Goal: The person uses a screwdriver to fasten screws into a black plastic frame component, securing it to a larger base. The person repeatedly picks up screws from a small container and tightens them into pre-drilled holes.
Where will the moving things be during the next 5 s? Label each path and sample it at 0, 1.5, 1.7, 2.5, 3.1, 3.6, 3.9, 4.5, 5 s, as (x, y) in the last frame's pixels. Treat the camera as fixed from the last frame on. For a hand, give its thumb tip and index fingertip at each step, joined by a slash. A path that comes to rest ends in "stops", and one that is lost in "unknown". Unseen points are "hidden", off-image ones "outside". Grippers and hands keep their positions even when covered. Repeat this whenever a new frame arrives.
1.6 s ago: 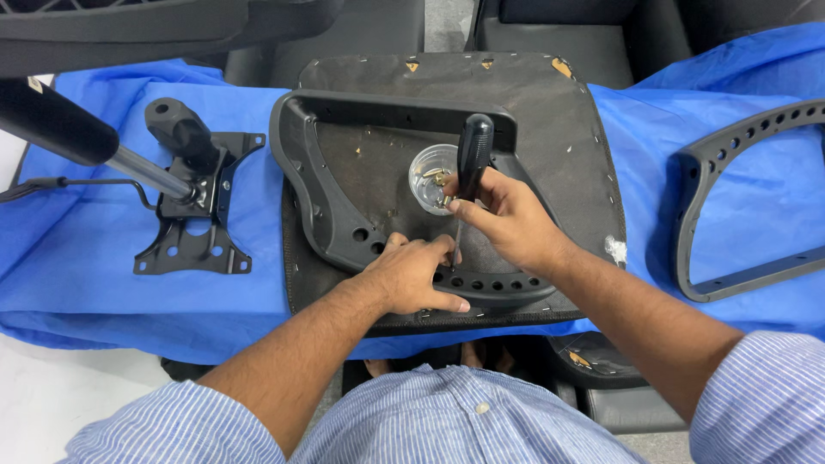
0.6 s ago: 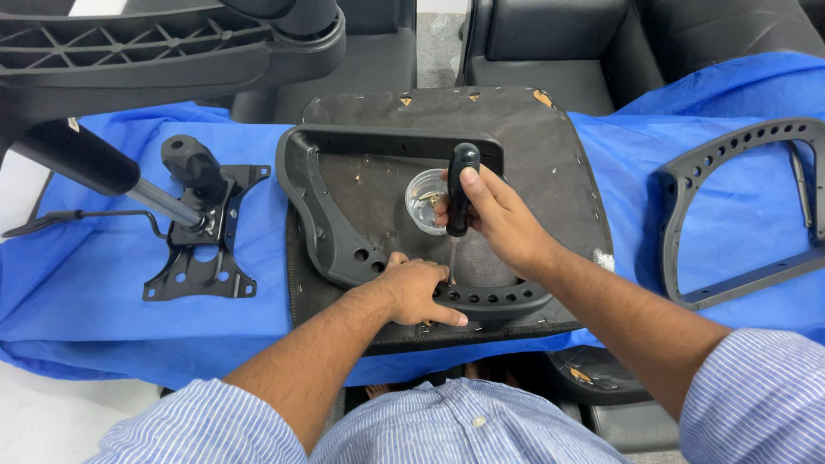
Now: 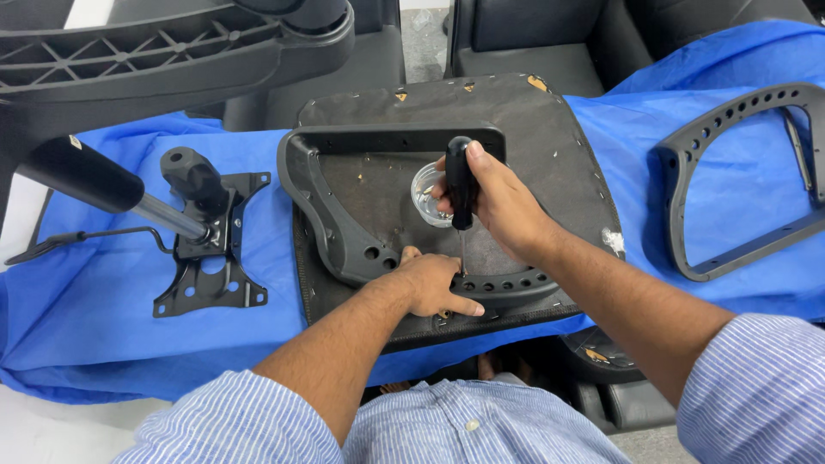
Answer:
left hand: (482, 318)/(454, 283) (487, 324)/(446, 291) (488, 326)/(445, 290) (485, 318)/(442, 288) (483, 317)/(440, 284) (481, 316)/(440, 286) (480, 314)/(438, 283) (486, 315)/(439, 287) (485, 313)/(437, 294)
right hand: (479, 143)/(438, 167) (454, 152)/(435, 181) (455, 153)/(435, 178) (461, 133)/(430, 180) (470, 130)/(429, 176) (457, 135)/(432, 169) (460, 134)/(430, 176) (454, 141)/(429, 172) (468, 135)/(432, 170)

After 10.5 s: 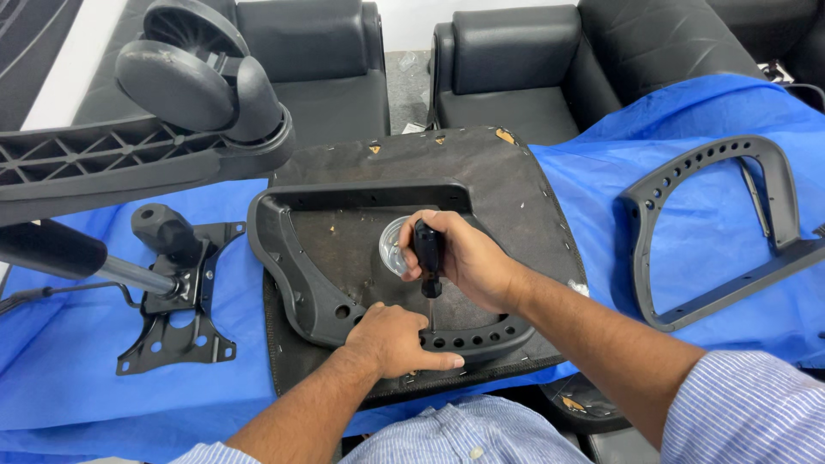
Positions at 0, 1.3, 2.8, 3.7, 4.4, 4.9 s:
black-handled screwdriver: (429, 271) (426, 270) (442, 269) (432, 282) (444, 284) (446, 277)
left hand: (461, 366)/(414, 346) (469, 363)/(433, 343) (466, 364)/(433, 340) (467, 366)/(432, 332) (466, 368)/(430, 340) (467, 365)/(432, 344)
right hand: (427, 211)/(405, 247) (415, 218)/(402, 248) (443, 265)/(434, 246) (432, 281)/(413, 259) (450, 288)/(447, 257) (457, 287)/(430, 261)

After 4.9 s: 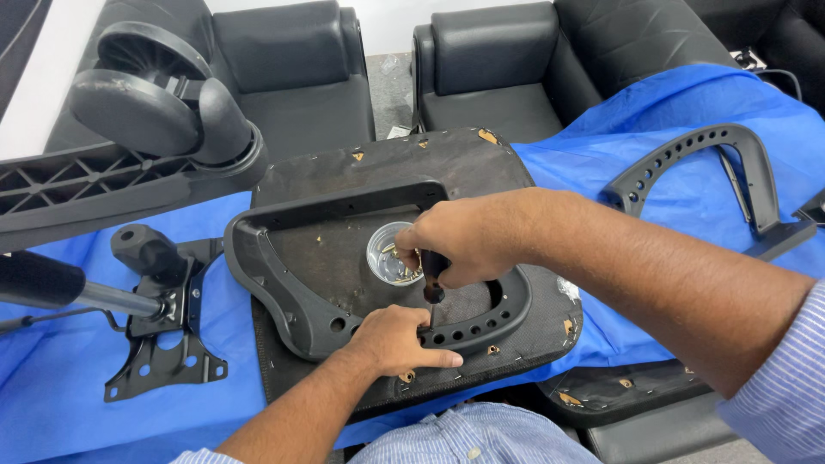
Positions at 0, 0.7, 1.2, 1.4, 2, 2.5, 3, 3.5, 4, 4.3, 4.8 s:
right hand: (444, 291)/(417, 266) (433, 300)/(412, 279) (429, 273)/(431, 252) (434, 250)/(418, 261) (427, 237)/(423, 251) (437, 231)/(431, 246) (429, 241)/(411, 259) (417, 241)/(403, 257) (429, 233)/(407, 262) (424, 235)/(414, 263) (417, 236)/(411, 275)

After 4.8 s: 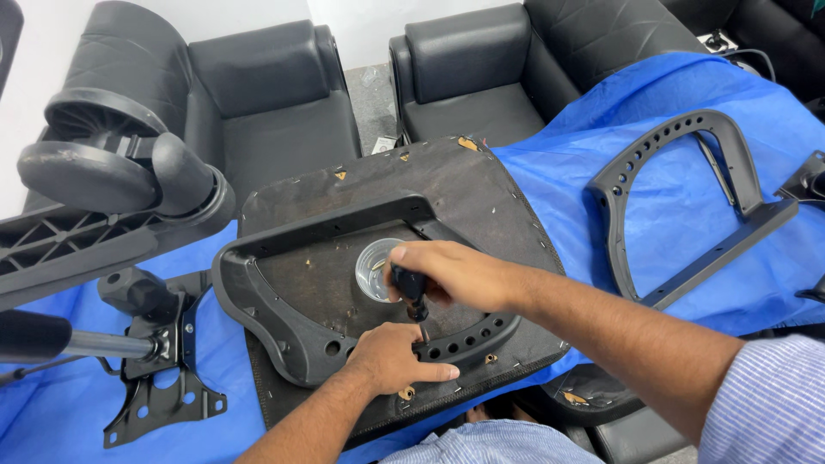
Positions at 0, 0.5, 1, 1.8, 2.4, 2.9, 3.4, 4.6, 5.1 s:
black-handled screwdriver: (414, 299) (418, 296) (422, 288) (407, 297) (407, 307) (397, 322) (427, 295) (415, 317) (415, 314)
left hand: (456, 377)/(424, 360) (457, 378)/(424, 363) (454, 376)/(416, 359) (453, 374)/(422, 356) (450, 380)/(421, 356) (449, 380)/(417, 350) (452, 378)/(422, 342) (376, 269)/(378, 268) (379, 274)/(381, 269)
right hand: (396, 253)/(395, 292) (401, 251)/(399, 283) (409, 234)/(407, 260) (385, 273)/(396, 262) (413, 296)/(401, 271) (409, 304)/(414, 279) (426, 253)/(459, 248) (456, 315)/(438, 295) (448, 309)/(441, 291)

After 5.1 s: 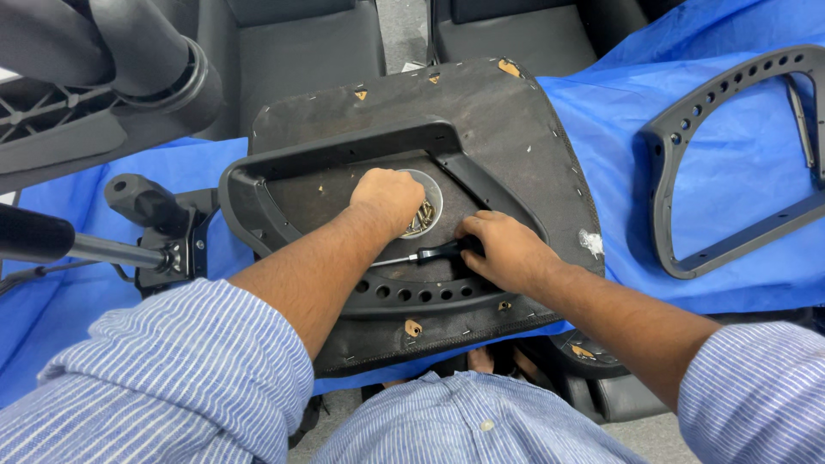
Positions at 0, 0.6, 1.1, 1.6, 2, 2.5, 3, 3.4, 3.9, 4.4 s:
black-handled screwdriver: (432, 254) (412, 244) stops
black plastic armrest frame: (346, 146) (342, 146) (331, 166) (332, 168) (327, 168) (328, 172) (332, 171) (327, 178) stops
small brass screw: hidden (391, 174) (385, 265) (425, 247) (442, 260) (456, 224) (438, 252) (411, 267) (404, 276) (406, 279)
left hand: (398, 214)/(400, 208) (403, 179)/(397, 176) (402, 267)/(395, 265) (438, 251)/(437, 250) (436, 259)/(435, 259) (420, 291)/(406, 266) (394, 293)/(380, 268) (402, 292)/(388, 277) (405, 295)/(396, 279) (410, 295)/(401, 281)
right hand: (467, 256)/(461, 237) (422, 331)/(420, 269) (483, 293)/(444, 252) (516, 202)/(513, 191) (447, 264)/(439, 253) (461, 235)/(463, 225) (445, 254)/(439, 247) (421, 274)/(414, 263) (409, 279)/(411, 270) (411, 279)/(412, 273)

